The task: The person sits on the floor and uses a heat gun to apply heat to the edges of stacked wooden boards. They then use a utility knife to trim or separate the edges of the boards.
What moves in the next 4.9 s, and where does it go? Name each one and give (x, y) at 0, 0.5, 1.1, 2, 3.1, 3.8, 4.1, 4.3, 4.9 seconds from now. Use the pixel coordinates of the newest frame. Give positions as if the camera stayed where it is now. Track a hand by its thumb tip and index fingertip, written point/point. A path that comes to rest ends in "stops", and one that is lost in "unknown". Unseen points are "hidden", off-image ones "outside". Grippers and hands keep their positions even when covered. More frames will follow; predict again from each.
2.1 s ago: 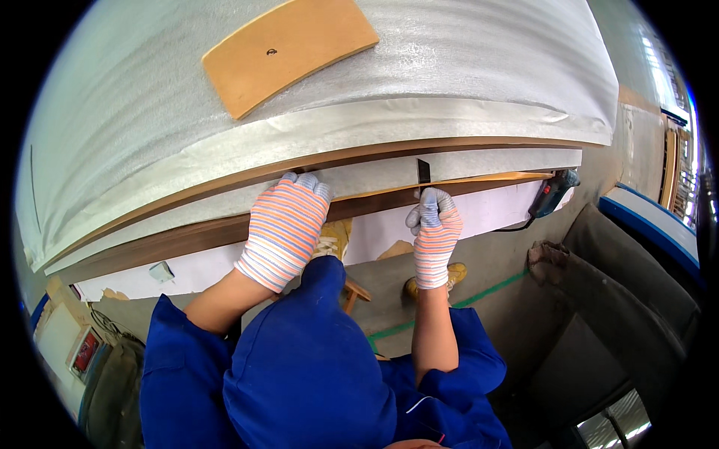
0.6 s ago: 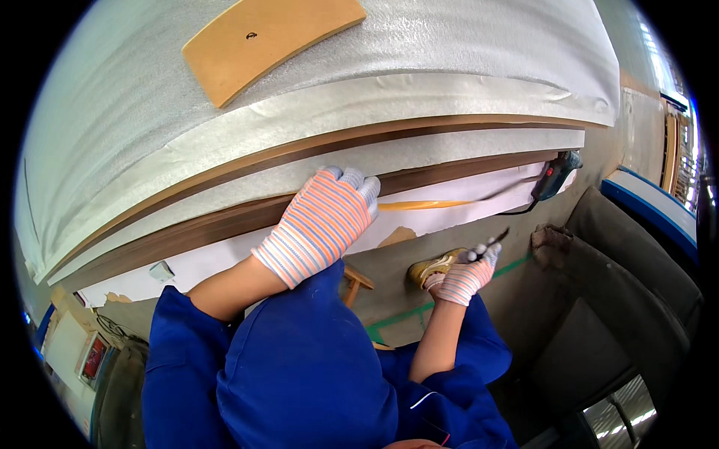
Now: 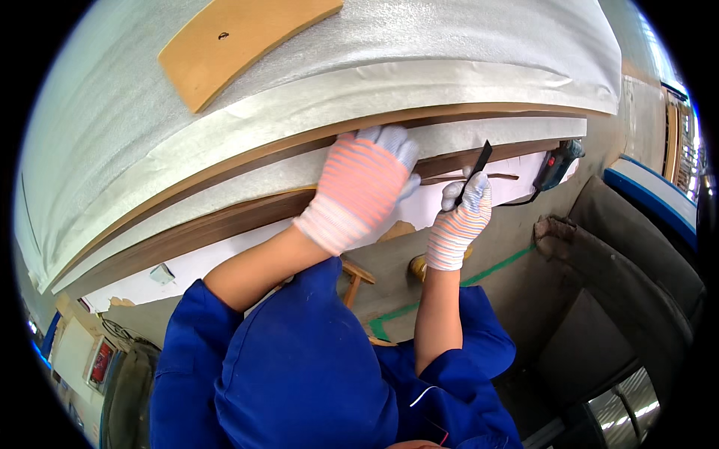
black utility knife blade: (476, 168) (470, 177) (443, 154) (440, 148) (428, 151) (402, 166) (414, 153) (400, 158) (449, 187)
left hand: (407, 182)/(397, 152) (430, 157)/(418, 143) (394, 162)/(407, 146) (362, 173)/(368, 146) (362, 170)/(370, 146) (362, 170)/(367, 145) (362, 170)/(368, 146) (360, 169)/(367, 146) (339, 188)/(350, 153)
right hand: (485, 174)/(465, 171) (476, 185)/(456, 183) (448, 167)/(436, 167) (443, 161)/(432, 165) (431, 165)/(420, 169) (405, 181)/(397, 186) (417, 169)/(406, 172) (405, 174)/(396, 178) (453, 195)/(435, 196)

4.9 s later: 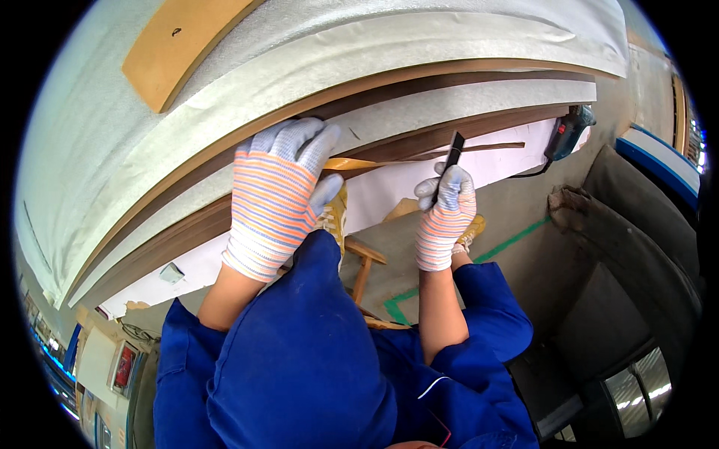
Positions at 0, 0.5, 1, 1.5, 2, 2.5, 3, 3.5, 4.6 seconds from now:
black utility knife blade: (452, 159) (394, 208) (381, 279) (370, 247) (345, 180) (338, 177) (345, 173) (350, 149) (310, 175)
thin tan and brown edge banding strip: (376, 164) (372, 160) (383, 160) (392, 152) (377, 158) (371, 158) (367, 154) (352, 156) (350, 155)
left hand: (327, 170)/(333, 131) (276, 187)/(266, 173) (246, 172)/(245, 170) (291, 140)/(280, 137) (298, 165)/(284, 163) (281, 182)/(285, 173) (275, 196)/(275, 190) (257, 198)/(265, 177) (244, 199)/(245, 188)
right hand: (456, 168)/(438, 170) (398, 217)/(385, 217) (382, 293)/(367, 279) (379, 252)/(363, 245) (350, 190)/(336, 189) (342, 188)/(330, 179) (346, 183)/(335, 176) (356, 158)/(347, 165) (312, 188)/(310, 192)

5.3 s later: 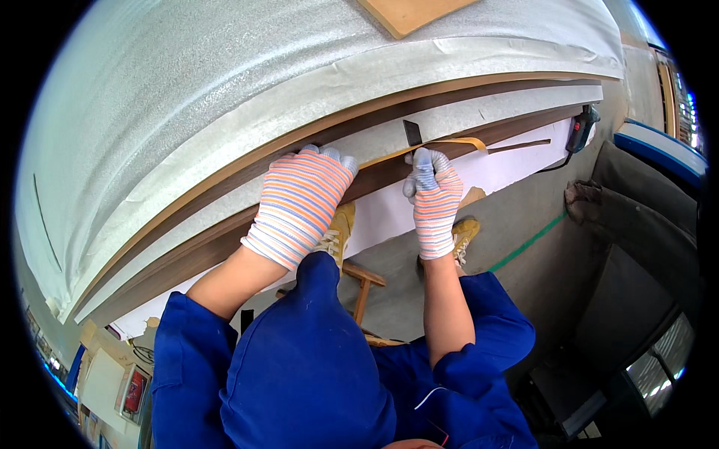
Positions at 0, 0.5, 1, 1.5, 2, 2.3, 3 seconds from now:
black utility knife blade: (415, 140) (396, 153) (374, 168) (406, 149) (366, 158) (358, 164) (315, 183)
thin tan and brown edge banding strip: (466, 140) (462, 135) (461, 136) (461, 137) (453, 136) (454, 139) (448, 159)
left hand: (333, 177)/(334, 166) (324, 191)/(332, 175) (330, 191)/(341, 175) (314, 197)/(298, 177) (295, 200)/(289, 197) (299, 201)/(290, 198) (296, 208)/(285, 201)
right hand: (419, 153)/(410, 158) (403, 166)/(395, 175) (381, 179)/(375, 191) (413, 162)/(403, 170) (371, 172)/(364, 183) (365, 180)/(358, 190) (321, 199)/(325, 205)

